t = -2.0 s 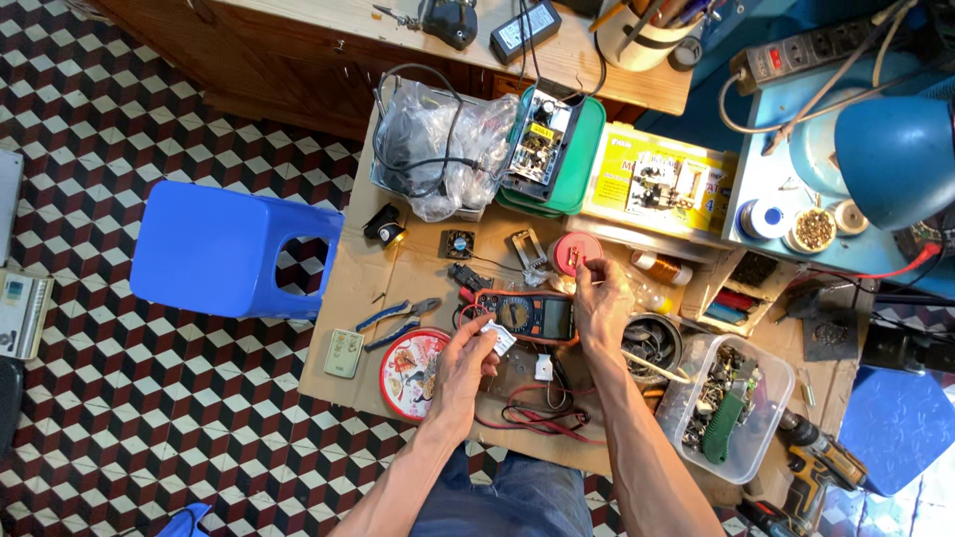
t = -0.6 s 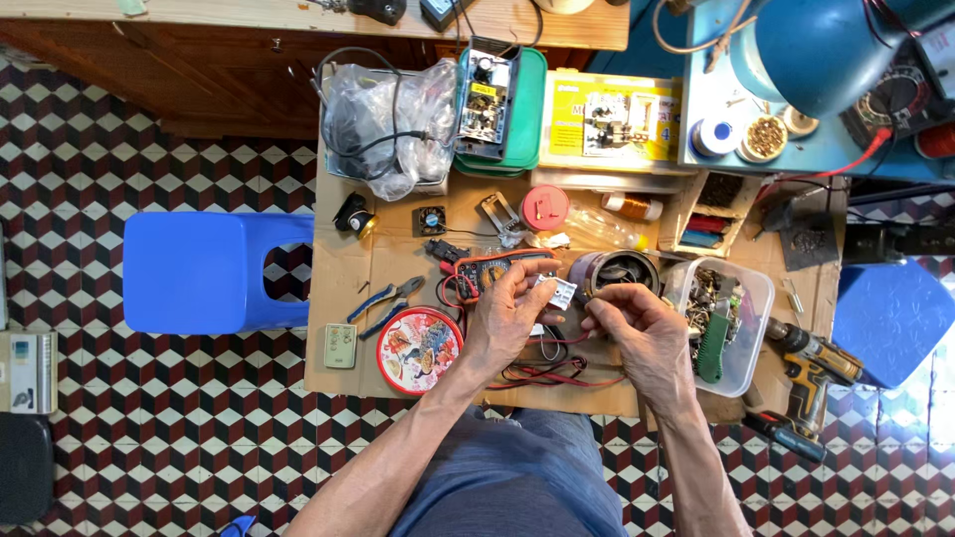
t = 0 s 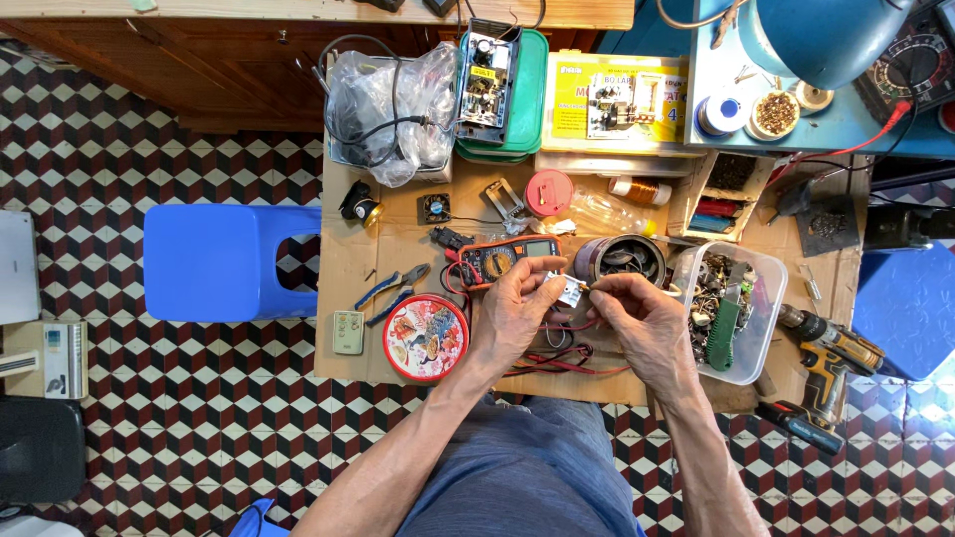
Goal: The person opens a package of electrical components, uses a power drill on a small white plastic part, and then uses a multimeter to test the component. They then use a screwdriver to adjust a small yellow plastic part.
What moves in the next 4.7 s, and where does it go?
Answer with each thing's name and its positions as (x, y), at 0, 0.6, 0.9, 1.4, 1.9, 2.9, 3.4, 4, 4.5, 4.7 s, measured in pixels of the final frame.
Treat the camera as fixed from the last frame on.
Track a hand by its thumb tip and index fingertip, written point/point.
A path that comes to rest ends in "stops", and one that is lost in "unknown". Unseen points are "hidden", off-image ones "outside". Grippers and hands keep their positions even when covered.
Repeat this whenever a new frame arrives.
white plastic plug half: (570, 291) (566, 296) (554, 296) (551, 290) (558, 285) (506, 296) (411, 338) (448, 346) (467, 335) (481, 323)
white plastic plug half: (529, 313) (529, 313) (529, 313) (529, 313) (529, 313) (529, 313) (529, 313) (530, 317) (544, 323) (556, 327)
small brass pin: (586, 289) (579, 291) (573, 290) (562, 280) (547, 283) (521, 289) (549, 182) hidden hidden hidden
left hand: (560, 281)/(565, 262) (558, 284)/(567, 270) (561, 291)/(560, 278) (538, 277)/(545, 270) (542, 276)/(556, 267) (494, 287)/(498, 275) (396, 335)/(403, 329) (440, 345)/(443, 336) (458, 334)/(463, 323) (470, 321)/(481, 309)
right hand: (598, 298)/(594, 290) (591, 300)/(588, 296) (586, 301)/(583, 297) (567, 310)/(575, 285) (559, 310)/(576, 267) (532, 299)/(530, 297) (557, 177)/(562, 177) (523, 316)/(543, 302) (544, 320)/(547, 315) (563, 328)/(557, 316)

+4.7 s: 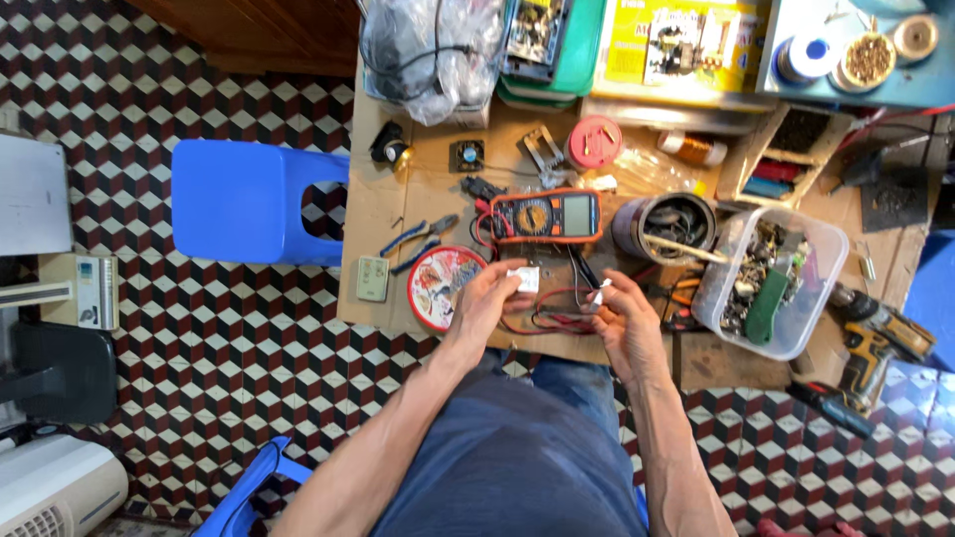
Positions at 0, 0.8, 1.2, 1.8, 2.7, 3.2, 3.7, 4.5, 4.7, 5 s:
white plastic plug half: (525, 279) (499, 283) (517, 282) (522, 285) hidden hidden hidden (588, 359) stops
white plastic plug half: (601, 292) (633, 367) (636, 364) (639, 366) (582, 280) (595, 304) stops
left hand: (515, 275)/(525, 265) (505, 283)/(501, 271) (507, 283)/(516, 269) (519, 289)/(519, 273) (541, 274)/(543, 262) (541, 256)/(543, 255) (634, 293)/(633, 283) (645, 383)/(641, 375) (661, 391)/(650, 384) (632, 379)/(628, 368)
right hand: (612, 292)/(605, 280) (641, 334)/(628, 342) (673, 340)/(633, 329) (673, 345)/(636, 337) (588, 278)/(591, 269) (630, 357)/(636, 346) (698, 422)/(702, 413) (739, 418)/(732, 404) (749, 421)/(741, 408) (720, 444)/(711, 430)

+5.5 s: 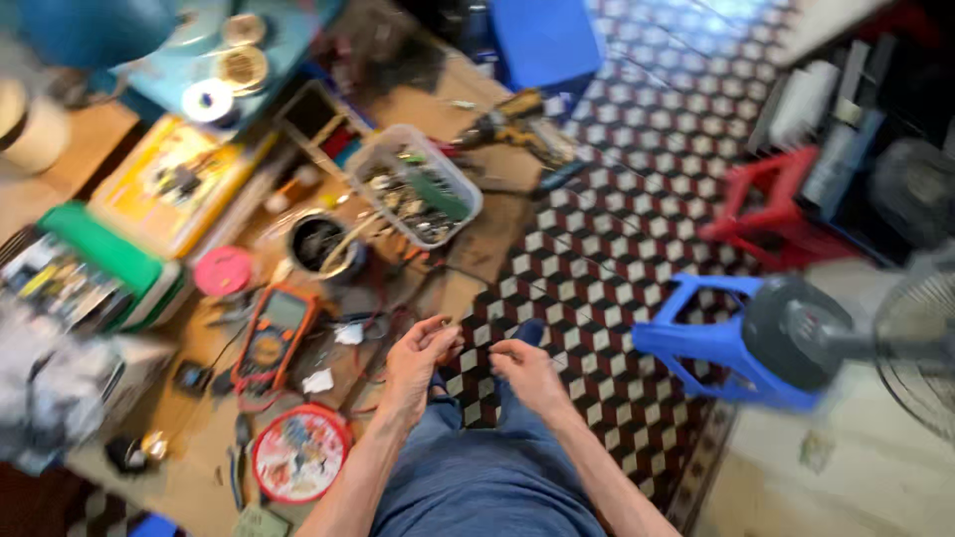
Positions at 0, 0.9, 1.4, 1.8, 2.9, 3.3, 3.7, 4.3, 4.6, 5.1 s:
cream electrical cable piece: (348, 242) (348, 242) (348, 242) (348, 242) (348, 242) (429, 264) (408, 273) (413, 215) (433, 119) (473, 139)
round metal can of parts: (324, 246) (324, 246) (324, 246) (324, 246) (324, 246) (387, 255) (388, 262) stops
left hand: (452, 331)/(452, 318) (522, 418)/(522, 399) (560, 409)/(554, 407) (410, 365)/(413, 364) (397, 366)/(386, 363) (403, 285)/(337, 275) (396, 281)/(329, 273) (416, 256)/(362, 251) (410, 247)/(365, 257) (393, 249)/(335, 246)
right hand: (495, 357)/(491, 350) (547, 461)/(537, 450) (576, 454)/(564, 442) (579, 428)/(572, 417) (456, 273)/(448, 259) (414, 245)/(405, 236) (409, 274)/(414, 271) (429, 199)/(415, 192) (445, 109)/(437, 113) (483, 129)/(477, 136)

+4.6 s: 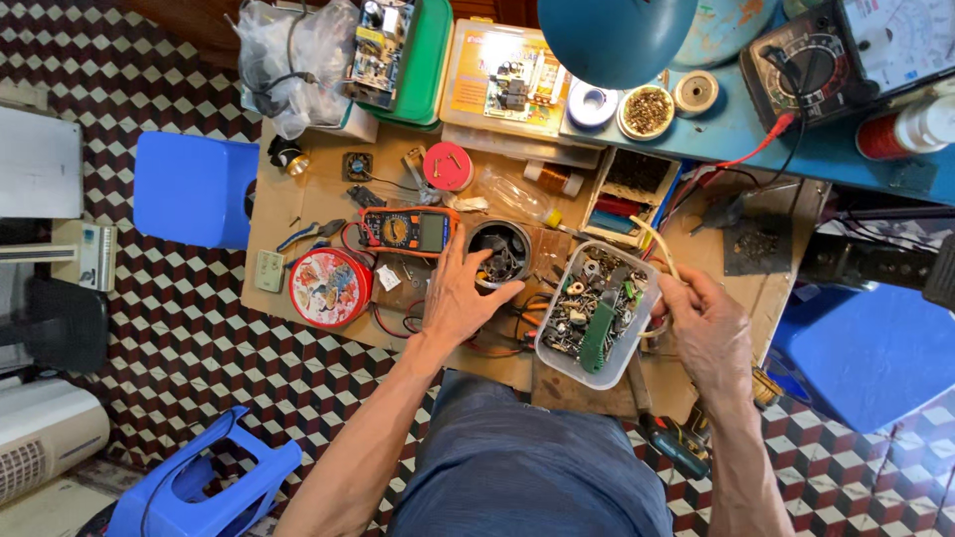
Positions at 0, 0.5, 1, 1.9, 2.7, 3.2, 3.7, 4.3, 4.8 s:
cream electrical cable piece: (664, 251) (665, 298) (552, 277) (518, 256) (509, 246) (502, 239) (506, 234) (488, 252) (500, 248)
left hand: (513, 290)/(486, 251) (508, 271)/(486, 218) (508, 265)/(490, 225) (499, 298)/(476, 246) (397, 290)/(399, 230) (348, 224)/(335, 178) (403, 253)/(399, 204) (365, 269)/(365, 279) (341, 243)/(345, 232)
right hand: (665, 280)/(661, 268) (666, 323)/(659, 315) (569, 307)/(569, 295) (517, 274)/(522, 259) (489, 270)/(487, 261) (461, 255)/(468, 256) (471, 277)/(473, 269) (448, 295)/(458, 267) (465, 306)/(480, 283)

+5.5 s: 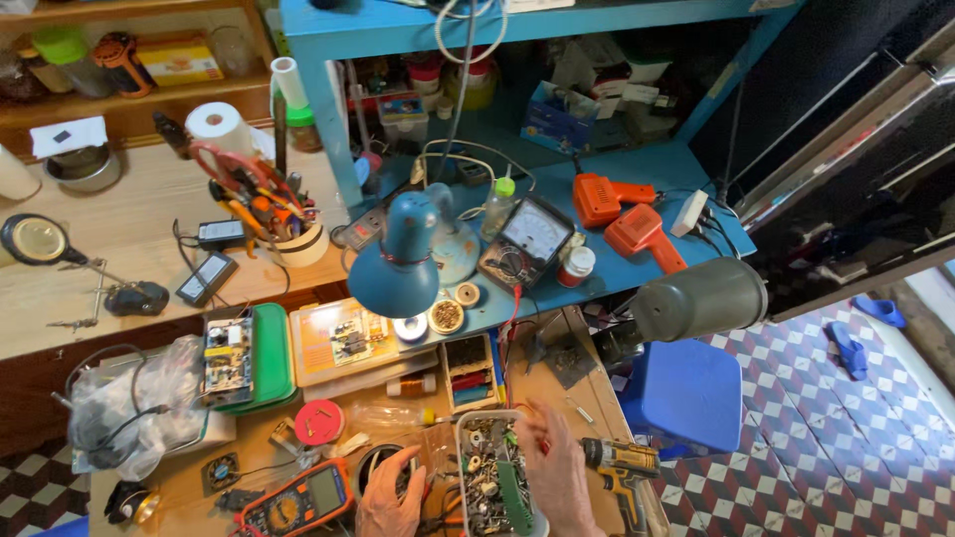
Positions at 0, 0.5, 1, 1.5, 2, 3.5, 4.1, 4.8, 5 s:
yellowish plastic socket half: hidden (575, 239) (572, 241) hidden hidden (389, 358) (401, 342) (396, 345) (393, 342)
yellowish plastic socket half: hidden hidden hidden hidden hidden (443, 374) (397, 332) stops
left hand: (419, 468)/(411, 446) (461, 457)/(445, 443) (453, 451)/(435, 441) (458, 456)/(441, 446) (449, 474)/(434, 463) (379, 361)/(382, 349) (391, 345)/(398, 339) (385, 351)/(387, 347) (383, 348)/(381, 346)
right hand: (522, 424)/(532, 399) (588, 225)/(586, 224) (582, 237)/(583, 230) (578, 227)/(577, 226) (575, 241)/(577, 231) (442, 345)/(432, 356) (404, 333)/(402, 328) stops

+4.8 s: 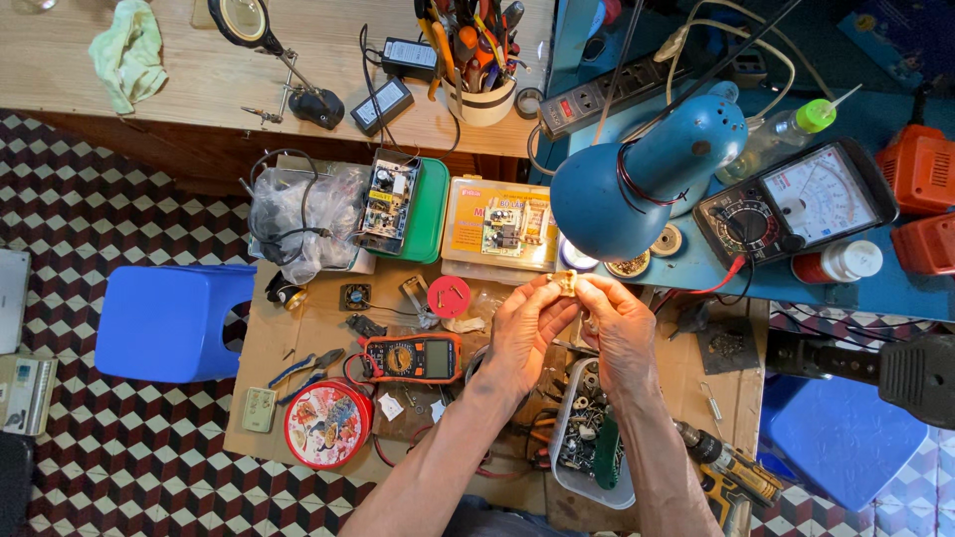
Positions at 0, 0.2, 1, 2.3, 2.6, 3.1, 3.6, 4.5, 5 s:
yellowish plastic socket half: (561, 283) (560, 282) (563, 296) (552, 304) (552, 304) (567, 306) (577, 313) stops
yellowish plastic socket half: (569, 283) (569, 281) (569, 293) (583, 312) (581, 312) (574, 303) (584, 313) stops
left hand: (548, 288)/(548, 279) (549, 286)/(545, 278) (557, 289)/(561, 284) (544, 306)/(548, 299) (543, 306)/(552, 300) (564, 321)/(561, 300) (566, 335)/(569, 311) (563, 339)/(566, 307) (567, 335)/(570, 303)
right hand: (585, 285)/(576, 278) (583, 288)/(574, 281) (582, 290)/(575, 286) (597, 318)/(594, 293) (597, 315)/(594, 296) (577, 318)/(579, 297) (586, 333)/(601, 292) (583, 339)/(593, 295) (587, 341)/(595, 298)

